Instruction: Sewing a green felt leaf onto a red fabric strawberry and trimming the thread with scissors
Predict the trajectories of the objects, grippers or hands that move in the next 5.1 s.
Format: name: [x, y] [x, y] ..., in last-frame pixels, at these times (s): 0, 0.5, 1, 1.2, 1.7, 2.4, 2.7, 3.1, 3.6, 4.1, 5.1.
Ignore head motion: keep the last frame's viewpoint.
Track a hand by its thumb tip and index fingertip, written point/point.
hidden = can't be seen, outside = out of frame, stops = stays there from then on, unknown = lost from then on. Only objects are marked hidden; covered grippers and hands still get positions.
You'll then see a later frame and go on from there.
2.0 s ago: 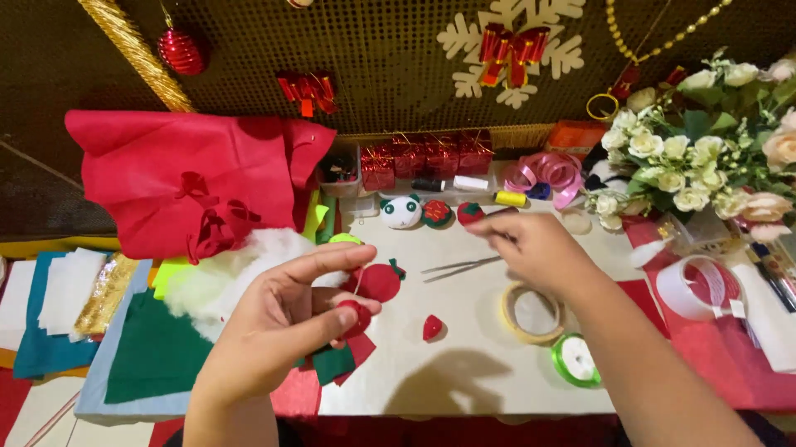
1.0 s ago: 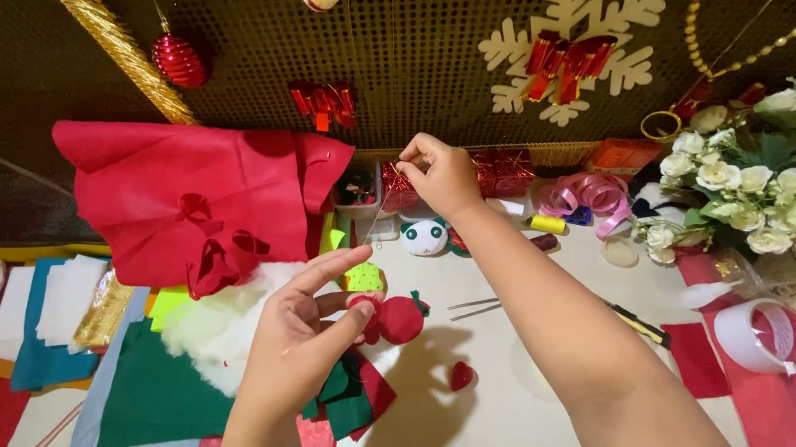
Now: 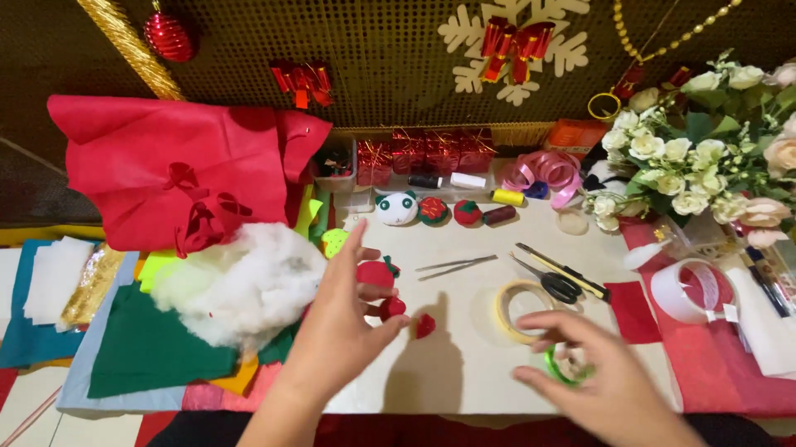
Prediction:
red fabric strawberry: [393, 307] [416, 325] [424, 323] [421, 331] [426, 314] [437, 324] [430, 333] stops
red fabric strawberry: [425, 325] [451, 322] [471, 323] [471, 329] [459, 319] [456, 325] [455, 301] [443, 305] [453, 318] [450, 321] [454, 327]
left hand: [403, 324]/[364, 225] [400, 319]/[419, 300] [423, 332]/[428, 302] [426, 344]/[425, 316] [419, 324]/[421, 297] [435, 342]/[434, 317] [413, 355]/[419, 299] [433, 365]/[442, 323] [427, 352]/[433, 315] [375, 323]/[384, 302] [431, 365]/[433, 326]
right hand: [519, 378]/[516, 328] [456, 346]/[442, 314] [464, 355]/[466, 313] [460, 364]/[467, 315] [464, 347]/[456, 308] [470, 338]/[451, 317] [482, 334]/[456, 296] [458, 320]/[446, 290] [445, 332]/[459, 316] [453, 339]/[444, 312] [473, 331]/[461, 299]

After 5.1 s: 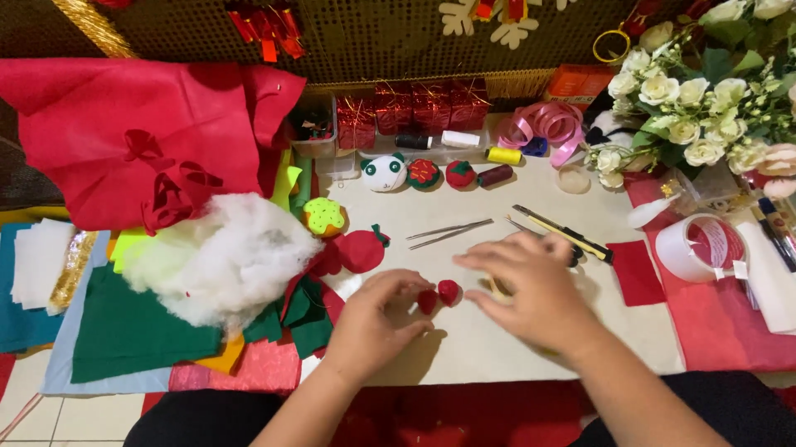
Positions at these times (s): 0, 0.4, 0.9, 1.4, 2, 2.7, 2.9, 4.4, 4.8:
white cotton stuffing: [224, 260] [224, 260] [224, 260] [224, 260] [204, 248] [214, 277] stops
green felt scraps: [300, 318] [300, 318] [300, 318] [300, 318] [300, 318] [300, 318] [289, 363] [298, 324] [301, 322]
left hand: [423, 329]/[425, 289] [428, 313]/[410, 269] [332, 267]/[339, 255] [295, 277]/[219, 240] [267, 269]/[238, 251] [364, 303]/[354, 258] [329, 346]/[316, 314] [284, 308]/[283, 302] [333, 309]/[319, 271]
right hand: [466, 293]/[454, 260] [524, 306]/[522, 289] [547, 261]/[569, 254] [682, 274]/outside [667, 386]/[724, 374] [636, 387]/[677, 373] [639, 391]/[679, 379] [628, 393]/[661, 378] [596, 399]/[618, 364]

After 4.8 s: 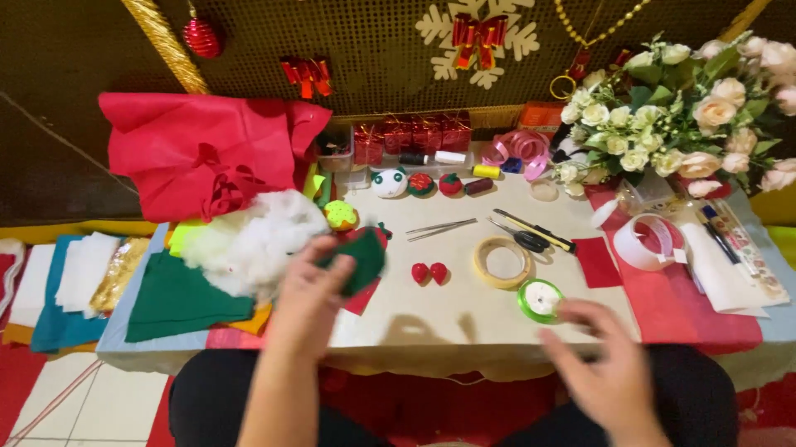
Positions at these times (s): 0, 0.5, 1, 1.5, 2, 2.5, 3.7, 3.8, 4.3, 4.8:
green felt piece: [357, 261] [452, 320] [453, 320] [454, 332] [452, 334] [438, 329] [437, 325] [431, 315] [410, 309] [419, 311]
black-handled scissors: [524, 238] [524, 238] [524, 238] [524, 238] [524, 238] [517, 244] [483, 289] [484, 288] [438, 307] [445, 309]
left hand: [340, 265]/[330, 243] [446, 330]/[436, 290] [442, 329]/[432, 294] [440, 333]/[432, 303] [433, 333]/[426, 322] [426, 328]/[425, 323] [428, 331]/[437, 313] [422, 326]/[426, 305] [405, 327]/[399, 298] [414, 330]/[407, 301]
right hand: [544, 343]/[559, 314] [467, 332]/[455, 334] [465, 338]/[460, 335] [463, 344]/[459, 345] [469, 339]/[475, 345] [533, 263]/[541, 262] [461, 328]/[488, 292] [464, 328]/[472, 298] [471, 348]/[433, 384] [479, 340]/[443, 374]

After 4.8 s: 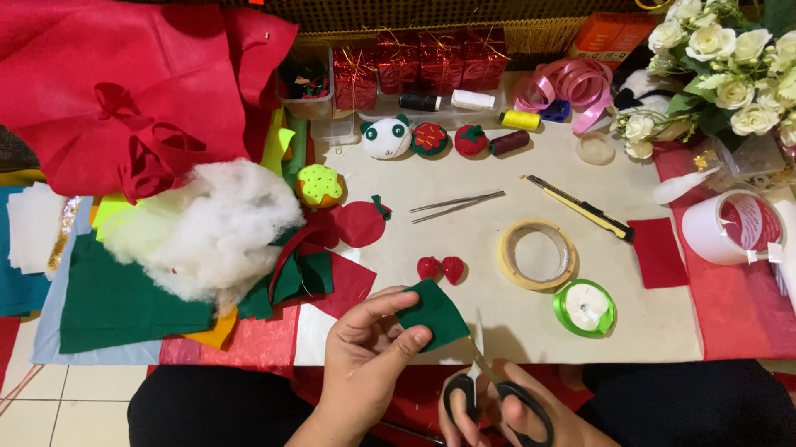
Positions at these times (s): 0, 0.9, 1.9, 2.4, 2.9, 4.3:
green felt piece: [433, 315] [452, 340] [452, 335] [479, 328] [461, 330] [471, 332]
black-handled scissors: [484, 376] [485, 379] [525, 326] [555, 315] [541, 323] [535, 330]
left hand: [426, 340]/[417, 302] [440, 358]/[440, 326] [428, 350]/[402, 269] [427, 335]/[416, 275] [456, 343]/[433, 286] [460, 343]/[457, 328]
right hand: [526, 396]/[462, 401] [517, 396]/[484, 432] [482, 340]/[503, 320] [502, 330]/[534, 291] [494, 341]/[515, 306] [489, 344]/[523, 311]

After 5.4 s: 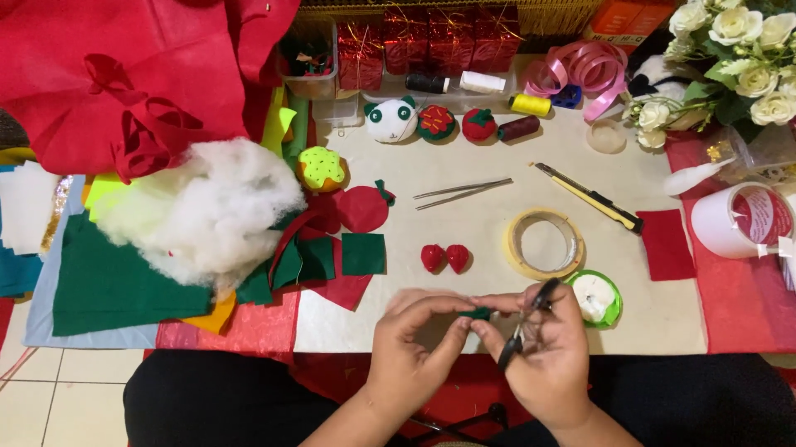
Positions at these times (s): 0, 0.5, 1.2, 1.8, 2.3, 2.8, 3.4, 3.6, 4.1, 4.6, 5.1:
red fabric strawberry: [433, 257] [457, 274] [463, 313] [463, 322] [481, 316] [471, 321] [468, 317] [411, 276] [391, 257] stops
green felt piece: [476, 314] [495, 291] [487, 309] [486, 317] [490, 331] [483, 307] [484, 299] [499, 296] [490, 331] [491, 334] [497, 334]
black-handled scissors: [527, 320] [555, 283] [562, 314] [543, 314] [563, 313] [553, 301] [547, 306] [573, 306] [579, 352] [575, 333] [577, 333]
left hand: [466, 328]/[468, 311] [456, 296]/[453, 255] [463, 329]/[469, 298] [469, 337]/[473, 303] [474, 343]/[480, 320] [475, 338]/[475, 296] [469, 329]/[462, 277] [416, 296]/[419, 266] [477, 358]/[473, 309] [484, 357]/[474, 306] [487, 354]/[475, 322]
right hand: [484, 334]/[524, 302] [510, 298]/[539, 265] [498, 324]/[554, 290] [494, 335]/[537, 295] [503, 347]/[548, 286] [502, 322]/[541, 286] [499, 319]/[540, 285] [522, 313]/[558, 283] [508, 355]/[560, 326] [515, 344]/[553, 313] [511, 335]/[557, 313]

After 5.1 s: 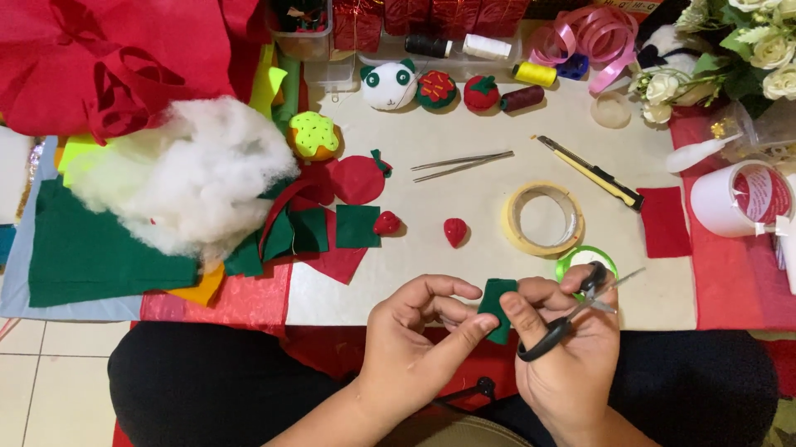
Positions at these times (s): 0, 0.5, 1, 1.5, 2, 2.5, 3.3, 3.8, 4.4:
green felt piece: [498, 308] [487, 301] [484, 305] [490, 303] [480, 306] [474, 298] [473, 288] [475, 294] [481, 299]
black-handled scissors: [580, 307] [579, 303] [563, 309] [584, 314] [570, 303] [556, 295] [557, 294] [567, 297] [551, 295]
left hand: [486, 327]/[475, 295] [478, 326]/[481, 304] [468, 320]/[448, 273] [477, 321]/[462, 279] [466, 324]/[435, 299] [437, 283]/[432, 255] [454, 299]/[422, 267] [451, 299]/[427, 267] [467, 318]/[445, 280]
right hand: [512, 309]/[560, 286] [516, 307]/[568, 278] [501, 323]/[548, 281] [506, 319]/[570, 288] [509, 319]/[545, 275] [502, 316]/[534, 270] [502, 311]/[539, 271] [515, 329]/[544, 274] [500, 314]/[528, 271]

